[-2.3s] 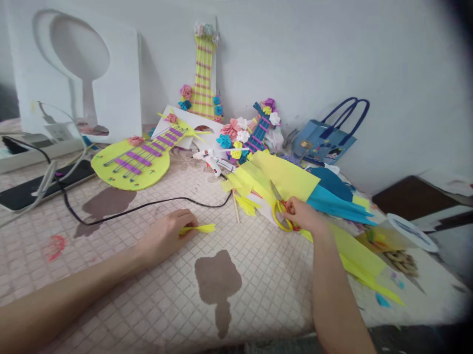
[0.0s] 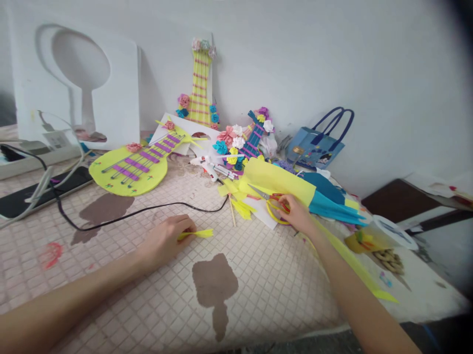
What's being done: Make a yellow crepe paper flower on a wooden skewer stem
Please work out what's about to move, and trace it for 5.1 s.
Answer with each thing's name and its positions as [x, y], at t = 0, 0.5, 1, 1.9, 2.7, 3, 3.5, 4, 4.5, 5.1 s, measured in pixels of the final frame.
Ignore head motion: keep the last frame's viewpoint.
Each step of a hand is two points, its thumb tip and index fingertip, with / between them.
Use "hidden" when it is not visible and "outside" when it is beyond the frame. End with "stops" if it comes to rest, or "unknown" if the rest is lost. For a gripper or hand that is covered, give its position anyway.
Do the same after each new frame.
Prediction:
large yellow crepe paper sheet: [285, 184] [282, 186] [280, 186] [260, 197] [261, 204] [261, 204] [261, 204] [261, 204] [262, 210] [264, 208]
peach crepe paper piece: hidden hidden hidden [268, 188] [268, 191] [268, 192] [268, 191] [268, 192] [266, 195] [272, 197]
right hand: [279, 210]/[280, 204] [301, 199]/[298, 199] [291, 205]/[286, 196] [284, 192]/[276, 192] [280, 194]/[275, 195] [278, 194]/[273, 194] [278, 194]/[275, 195] [275, 195]/[274, 197] [268, 190]/[269, 188] [242, 233]/[241, 235]

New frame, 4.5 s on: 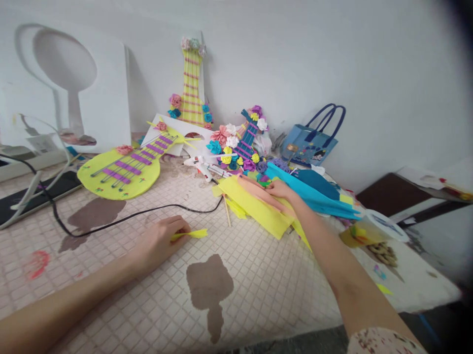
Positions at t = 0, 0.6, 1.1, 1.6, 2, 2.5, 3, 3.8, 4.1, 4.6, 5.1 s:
small folded yellow crepe paper strip: [193, 234] [192, 233] [193, 234] [193, 234] [193, 230] [193, 232] [191, 223] [193, 236] [192, 235] [190, 218] [190, 223]
small white wire spool: hidden [229, 229] [230, 235] [230, 235] [230, 235] [226, 234] [215, 224] hidden hidden [213, 230] [214, 218]
large yellow crepe paper sheet: [259, 208] [259, 206] [255, 202] [281, 185] stops
left hand: [186, 235]/[188, 237] [185, 234]/[187, 236] [186, 235]/[187, 236] [186, 235]/[188, 237] [185, 231]/[187, 232] [187, 233]/[189, 235] [186, 225]/[186, 227] [189, 238]/[191, 241] [191, 236]/[191, 241] [188, 223]/[183, 228] [189, 226]/[185, 231]
right hand: [264, 188]/[264, 186] [237, 233]/[236, 234] [269, 213]/[263, 209] [299, 165]/[298, 160] [250, 193]/[250, 196] [227, 247]/[218, 229] [215, 233]/[211, 218] [201, 237]/[200, 241] [200, 236]/[199, 240] [222, 226]/[220, 224] [217, 229]/[212, 216]

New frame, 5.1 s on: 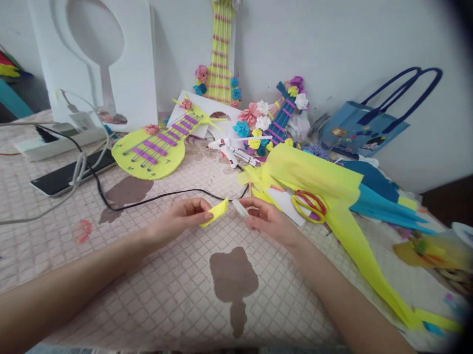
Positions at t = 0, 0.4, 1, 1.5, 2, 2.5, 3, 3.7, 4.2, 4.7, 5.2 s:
small folded yellow crepe paper strip: [215, 211] [223, 236] [227, 233] [228, 245] [226, 248] [226, 249] [222, 235] [234, 204] [231, 208] [228, 209] [228, 209]
small white wire spool: [240, 208] [232, 219] [229, 219] [231, 229] [232, 247] [232, 249] [229, 237] [236, 227] [233, 227] [231, 228] [231, 223]
left hand: [214, 215]/[209, 220] [216, 238]/[214, 239] [222, 238]/[219, 240] [223, 247]/[219, 247] [221, 251]/[217, 251] [221, 253]/[218, 252] [220, 237]/[217, 240] [227, 210]/[221, 213] [230, 211]/[231, 213] stops
right hand: [243, 222]/[237, 206] [244, 224]/[230, 209] [240, 215]/[236, 212] [240, 216]/[235, 217] [235, 230]/[233, 229] [235, 231]/[236, 234] [243, 215]/[243, 219] [248, 217]/[245, 218] [241, 215]/[239, 218] stops

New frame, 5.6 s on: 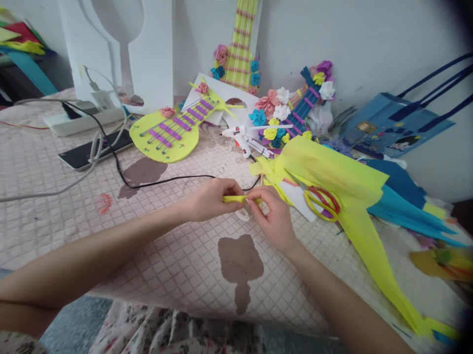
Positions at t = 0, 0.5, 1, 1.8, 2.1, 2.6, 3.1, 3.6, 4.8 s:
small folded yellow crepe paper strip: [239, 199] [238, 199] [238, 199] [240, 202] [241, 205] [241, 207] [239, 207] [234, 207] [239, 202]
small white wire spool: [242, 213] [237, 215] [240, 216] [239, 220] [240, 221] [239, 223] [237, 222] [237, 222] [240, 217]
left hand: [244, 205]/[241, 202] [240, 204]/[239, 205] [242, 206]/[241, 207] [242, 208]/[239, 211] [244, 208]/[241, 211] [246, 209]/[239, 212] [242, 203]/[238, 208] [241, 202]/[235, 208] [235, 203]/[241, 205]
right hand: [251, 201]/[249, 203] [249, 203]/[247, 206] [249, 204]/[247, 204] [247, 205]/[249, 192] [248, 202]/[248, 196] [248, 201]/[246, 199] [248, 213]/[240, 205] [249, 212]/[238, 208] [250, 206]/[244, 202]

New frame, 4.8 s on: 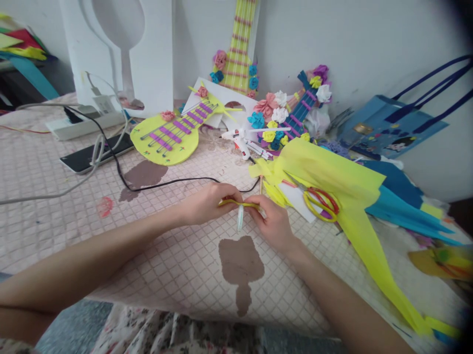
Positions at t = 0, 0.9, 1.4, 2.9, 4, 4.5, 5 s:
small folded yellow crepe paper strip: [239, 204] [240, 195] [240, 194] [240, 199] [240, 201] [241, 195] [236, 181]
small white wire spool: [240, 218] [237, 207] [238, 206] [241, 214] [240, 226] [241, 213] [237, 206]
left hand: [235, 205]/[241, 206] [235, 198]/[236, 198] [235, 197]/[235, 198] [233, 201]/[239, 202] [243, 207]/[240, 201] [242, 198]/[240, 196] [235, 186]/[231, 185]
right hand: [249, 207]/[244, 203] [239, 221]/[243, 220] [242, 217]/[242, 217] [247, 202]/[246, 198] [248, 206]/[246, 197] [258, 208]/[251, 202] [237, 218]/[242, 220]

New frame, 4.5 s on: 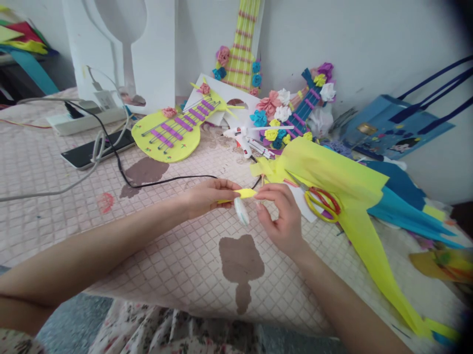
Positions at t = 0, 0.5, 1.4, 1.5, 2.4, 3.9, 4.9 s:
small folded yellow crepe paper strip: [242, 194] [238, 179] [237, 201] [237, 199] [241, 197] [246, 197] [242, 188]
left hand: [243, 197]/[241, 195] [236, 184]/[232, 183] [245, 195]/[242, 199] [244, 191]/[243, 196] [242, 196]/[242, 194] [240, 195]/[242, 196] [239, 191]/[238, 195]
right hand: [259, 207]/[253, 201] [238, 216]/[243, 219] [256, 203]/[247, 198] [256, 203]/[248, 198] [258, 204]/[250, 200] [253, 203]/[256, 194] [239, 212]/[245, 214]

